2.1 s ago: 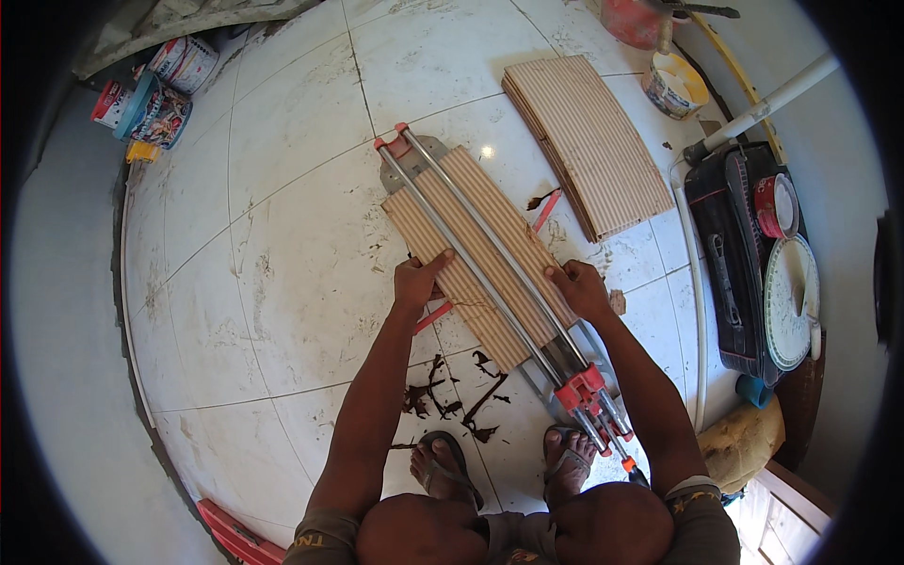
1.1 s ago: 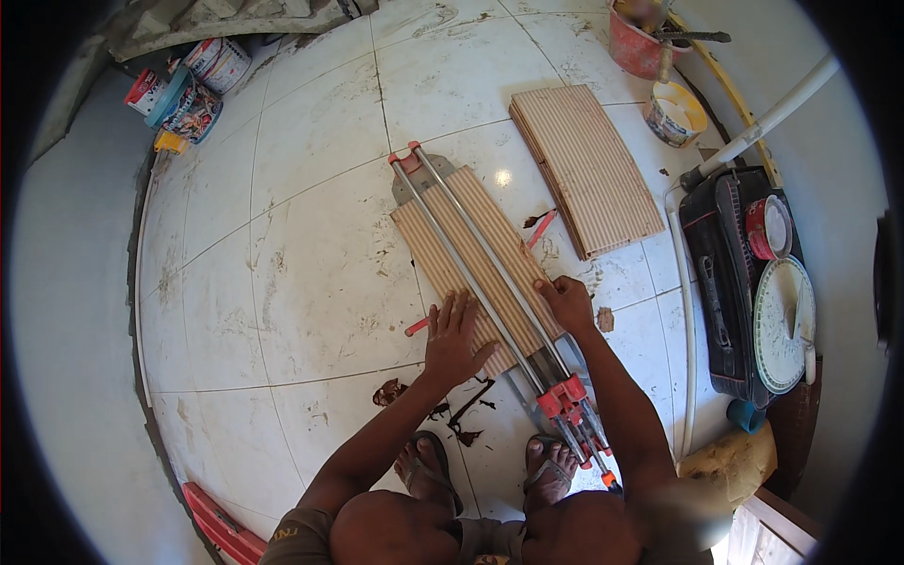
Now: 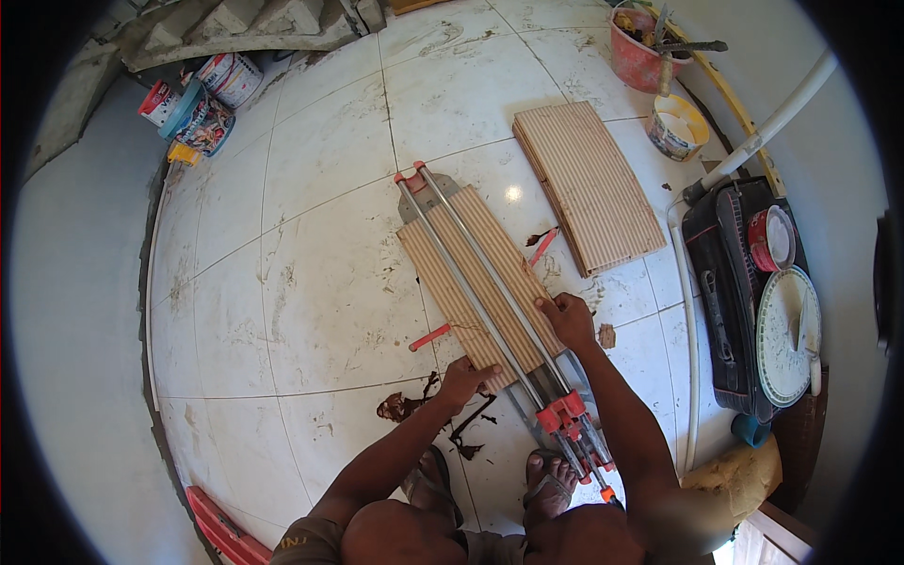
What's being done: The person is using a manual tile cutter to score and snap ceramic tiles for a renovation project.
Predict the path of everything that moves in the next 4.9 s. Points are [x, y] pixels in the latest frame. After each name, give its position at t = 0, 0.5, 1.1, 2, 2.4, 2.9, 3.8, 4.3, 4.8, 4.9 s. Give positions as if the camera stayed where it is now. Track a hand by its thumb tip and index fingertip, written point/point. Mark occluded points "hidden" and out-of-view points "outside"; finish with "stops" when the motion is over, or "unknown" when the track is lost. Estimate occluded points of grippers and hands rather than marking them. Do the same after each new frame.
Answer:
tile cutter handle with red sliding carriage: [585, 451] [585, 451] [585, 451] [563, 410] [561, 402] [561, 403] [565, 403] [561, 403] [532, 356] [512, 320]
right hand: [538, 301]/[555, 316] [547, 303]/[566, 311] [621, 473]/[623, 474] [595, 464]/[597, 447] [594, 456]/[598, 439] [595, 457]/[597, 441] [596, 457]/[597, 443] [593, 457]/[595, 441] [570, 414]/[573, 398] [549, 378]/[553, 364]

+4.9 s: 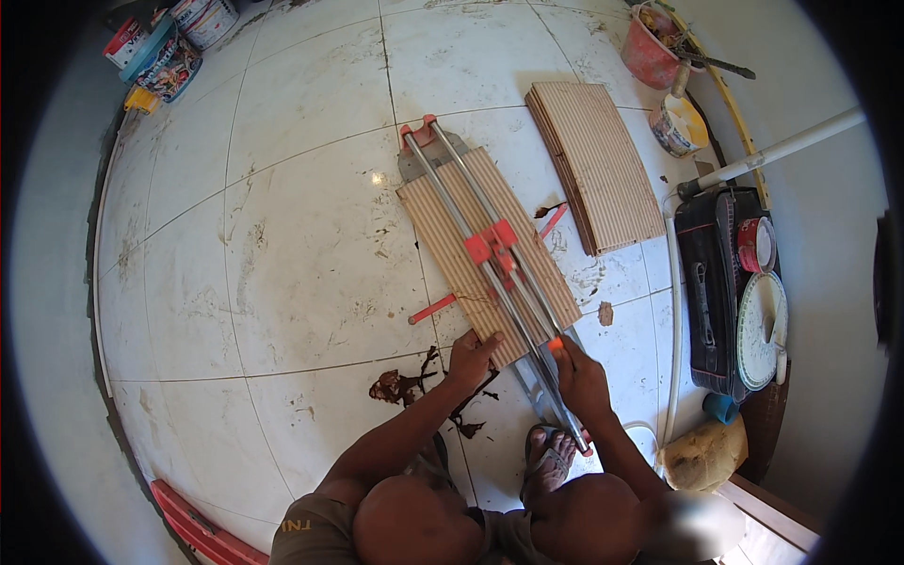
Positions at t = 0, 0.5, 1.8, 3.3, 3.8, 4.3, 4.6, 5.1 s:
beige ribbed ceramic tile: [487, 254] [472, 256] [476, 260] [457, 271] stops
narrow beige ribbed tile piece: hidden hidden hidden [519, 243] [514, 236] [587, 188] [620, 156] [616, 156]
tile cutter handle with red sliding carriage: [525, 294] [456, 179] [465, 185] [593, 413] stops
left hand: [499, 333]/[501, 331] [501, 331]/[500, 330] [502, 326]/[501, 326] [487, 321]/[486, 324] [477, 322]/[478, 328] [474, 325]/[472, 333] stops
right hand: [560, 354]/[560, 340] [485, 220]/[490, 218] [484, 240]/[489, 241] [600, 433]/[616, 430] [545, 271]/[553, 278] [631, 229]/[631, 238] [650, 192]/[651, 204] [643, 191]/[651, 198]

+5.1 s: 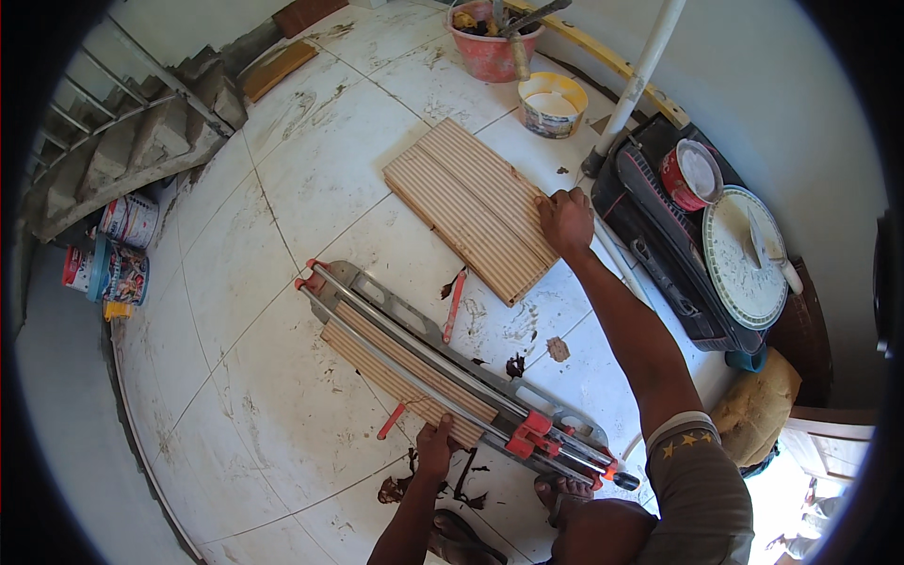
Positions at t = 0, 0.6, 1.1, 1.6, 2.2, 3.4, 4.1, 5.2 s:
beige ribbed ceramic tile: [405, 379] [406, 379] [404, 378] [402, 398] [397, 389] [467, 210] [464, 223] [464, 223]
left hand: [446, 416]/[452, 418] [446, 417]/[452, 416] [445, 416]/[452, 415] [437, 436]/[443, 435] [449, 450]/[452, 443] [437, 458]/[437, 449] [363, 445]/[367, 437] [348, 473]/[346, 462]
right hand: [540, 202]/[555, 201] [513, 234]/[544, 196] [515, 234]/[545, 197] [476, 420]/[478, 372] [453, 488]/[453, 427] [482, 291]/[482, 254] [794, 346]/[810, 334] [813, 368]/[813, 369]

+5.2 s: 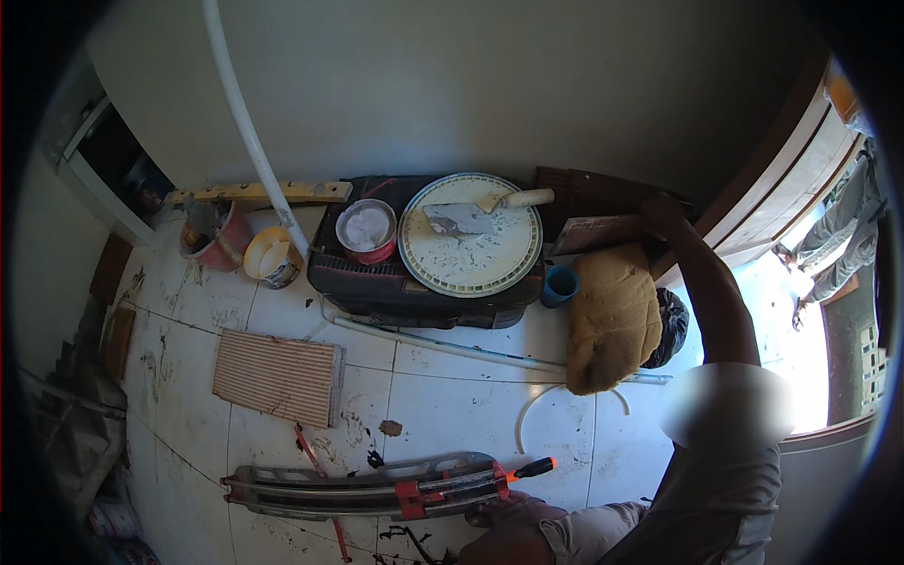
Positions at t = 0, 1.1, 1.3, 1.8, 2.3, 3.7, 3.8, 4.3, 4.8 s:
beige ribbed ceramic tile: [605, 232] [306, 523] [294, 538] [260, 547] outside [332, 495] stops
left hand: outside [293, 538]/[312, 511] [300, 558]/[304, 535] outside/[287, 564] outside [328, 516]/[339, 516] [325, 516]/[333, 520] [364, 518]/[350, 530] [376, 513]/[381, 510]
right hand: [648, 217]/[650, 216] [311, 504]/[286, 514] [288, 508]/[266, 522] outside outside [359, 464]/[370, 450] [356, 463]/[364, 449] [352, 462]/[343, 447] [352, 463]/[344, 446]

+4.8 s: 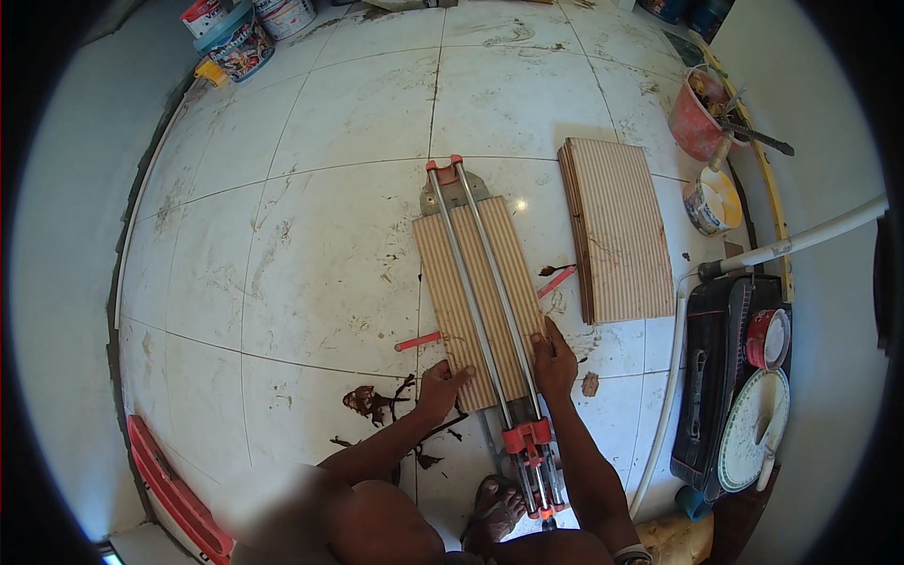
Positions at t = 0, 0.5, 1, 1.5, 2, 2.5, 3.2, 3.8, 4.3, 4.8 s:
right hand: [536, 337]/[549, 321] [538, 338]/[549, 321] [539, 337]/[545, 326] [541, 337]/[545, 327] [539, 335]/[546, 322] [539, 339]/[548, 321] [536, 342]/[549, 321] [537, 341]/[548, 321] [548, 367]/[566, 344] [547, 377]/[558, 360]

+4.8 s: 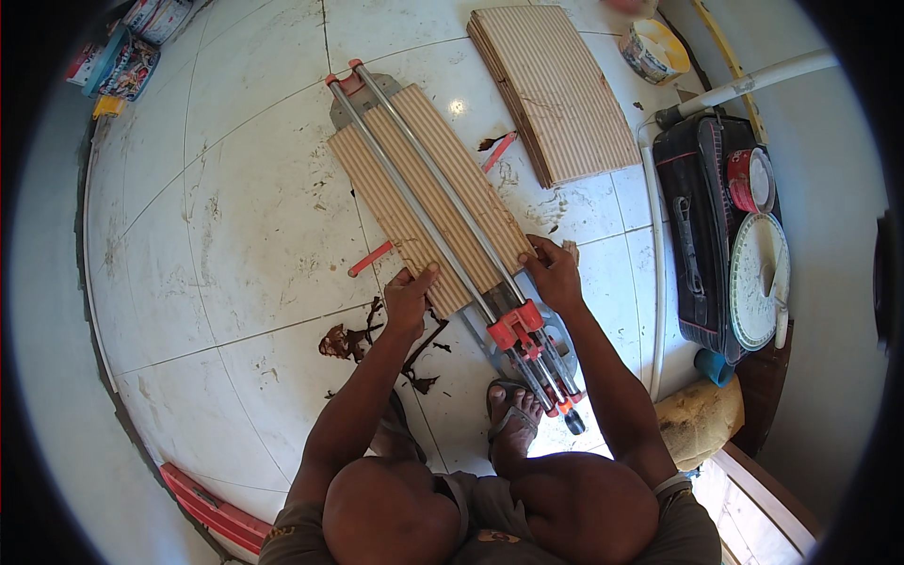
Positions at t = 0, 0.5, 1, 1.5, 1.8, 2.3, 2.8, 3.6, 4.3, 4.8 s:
right hand: [521, 258]/[527, 238] [524, 256]/[528, 242] [524, 256]/[527, 243] [522, 256]/[525, 243] [523, 256]/[527, 244] [524, 255]/[526, 242] [523, 256]/[524, 243] [520, 256]/[521, 241] [582, 392]/[590, 376] [563, 423]/[571, 412]

